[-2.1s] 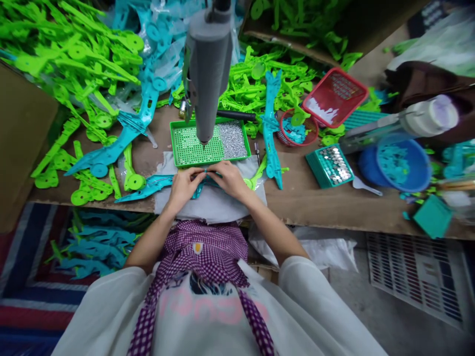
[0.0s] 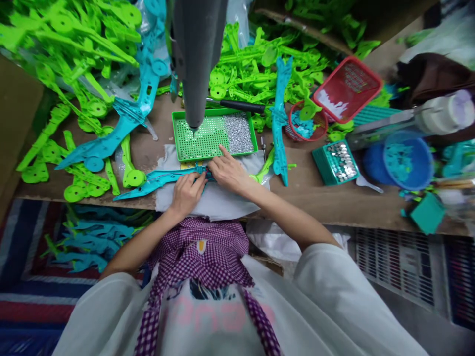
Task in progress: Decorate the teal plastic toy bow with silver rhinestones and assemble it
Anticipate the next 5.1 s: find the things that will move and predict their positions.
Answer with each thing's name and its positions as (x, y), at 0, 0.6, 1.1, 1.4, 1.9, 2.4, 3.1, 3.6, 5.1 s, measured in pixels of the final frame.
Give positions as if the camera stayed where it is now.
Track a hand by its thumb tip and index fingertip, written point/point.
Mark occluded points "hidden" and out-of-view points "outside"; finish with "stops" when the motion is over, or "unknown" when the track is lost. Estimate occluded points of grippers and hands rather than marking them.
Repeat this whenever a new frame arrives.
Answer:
left hand: (205, 181)/(206, 173) (205, 180)/(208, 174) (202, 181)/(202, 180) (206, 174)/(207, 176) (206, 174)/(211, 176) (205, 174)/(211, 175) (206, 174)/(211, 174) (206, 175)/(213, 172) (207, 180)/(210, 162)
right hand: (211, 166)/(208, 172) (207, 167)/(210, 169) (207, 166)/(209, 169) (214, 167)/(213, 170) (232, 185)/(229, 181) (221, 172)/(222, 174) (221, 170)/(220, 173) (224, 169)/(221, 170) (223, 176)/(222, 177)

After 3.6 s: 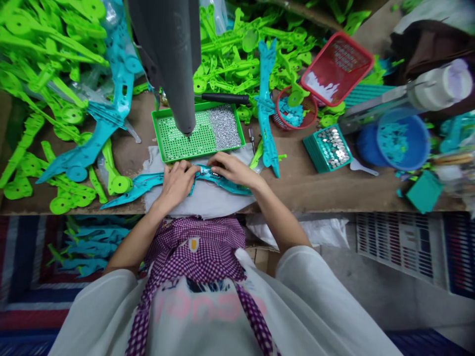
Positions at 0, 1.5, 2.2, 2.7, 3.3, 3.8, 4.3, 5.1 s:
left hand: (193, 175)/(201, 171) (194, 181)/(196, 162) (196, 170)/(194, 173) (196, 176)/(199, 173) (195, 172)/(200, 168) (194, 186)/(202, 171) (197, 186)/(199, 170) (195, 184)/(199, 170)
right hand: (211, 168)/(208, 169) (210, 175)/(210, 176) (208, 174)/(209, 176) (202, 183)/(196, 177) (207, 180)/(197, 171) (238, 176)/(232, 171) (238, 142)/(226, 140) (235, 188)/(230, 175)

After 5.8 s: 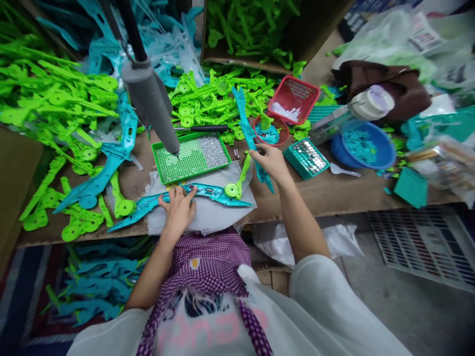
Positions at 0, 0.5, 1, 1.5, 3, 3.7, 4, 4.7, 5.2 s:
teal bow half with open inner side: (183, 190) (181, 190) (181, 192) (181, 197) (187, 197) (180, 196) (180, 196) (180, 199) (184, 200)
teal bow cover half: (249, 133) (251, 147) (268, 159) (238, 193) (185, 167) (182, 166) (189, 159) (176, 182) (186, 178)
left hand: (192, 200)/(196, 188) (192, 200)/(196, 188) (193, 200)/(196, 188) (194, 206)/(199, 190) (200, 205)/(204, 196) (200, 206)/(202, 195) (197, 207)/(200, 194) (199, 209)/(205, 199) (204, 203)/(207, 197)
right hand: (249, 151)/(248, 149) (258, 165)/(246, 165) (270, 179)/(263, 179) (254, 198)/(247, 184) (149, 210)/(127, 214) (162, 194)/(142, 185) (213, 180)/(209, 161) (206, 195)/(198, 179) (214, 194)/(207, 179)

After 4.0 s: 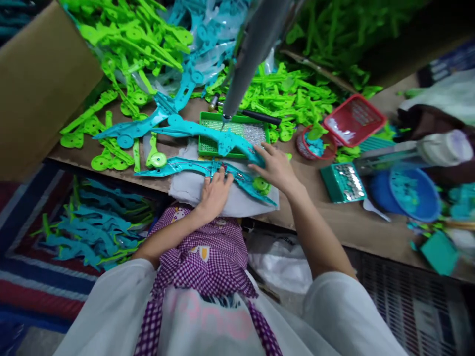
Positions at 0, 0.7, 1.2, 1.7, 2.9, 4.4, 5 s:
teal bow cover half: (225, 141) (207, 157) (218, 157) (214, 160) (212, 164) (212, 167) (213, 168)
left hand: (225, 185)/(230, 175) (226, 188)/(233, 181) (233, 183)/(236, 180) (236, 185)/(240, 177) (238, 192)/(238, 176) (232, 190)/(238, 183) (190, 169)/(190, 158)
right hand: (249, 165)/(252, 146) (242, 174)/(239, 157) (253, 175)/(249, 160) (250, 177)/(246, 160) (245, 180)/(242, 166) (262, 197)/(258, 180) (262, 199)/(261, 182)

